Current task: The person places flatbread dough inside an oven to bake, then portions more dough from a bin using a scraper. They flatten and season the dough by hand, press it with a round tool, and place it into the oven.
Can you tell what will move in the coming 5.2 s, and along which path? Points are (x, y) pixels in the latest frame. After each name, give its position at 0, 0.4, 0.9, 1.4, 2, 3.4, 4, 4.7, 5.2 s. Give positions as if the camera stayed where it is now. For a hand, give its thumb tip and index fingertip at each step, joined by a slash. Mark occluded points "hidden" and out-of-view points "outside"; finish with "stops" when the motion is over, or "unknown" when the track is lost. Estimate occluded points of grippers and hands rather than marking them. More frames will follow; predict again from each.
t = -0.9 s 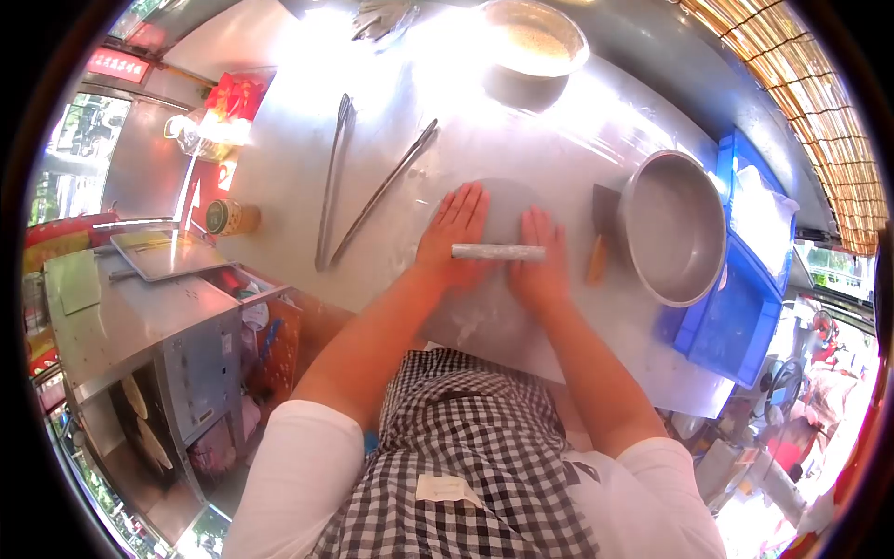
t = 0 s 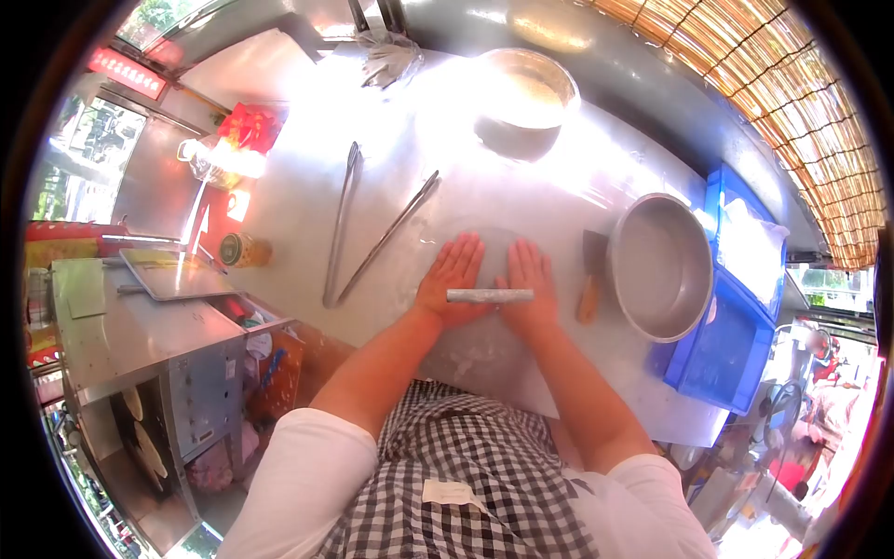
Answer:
round metal dough press with handle: (489, 298) (489, 298) (490, 297) (487, 298) (491, 296) (492, 295) (495, 297) (359, 250) (349, 257)
left hand: (491, 297)/(477, 244) (491, 299)/(480, 247) (490, 303)/(473, 251) (488, 304)/(472, 252) (492, 310)/(479, 258) (488, 323)/(472, 270) (492, 301)/(489, 290) (345, 242)/(333, 231) (324, 248)/(307, 224)

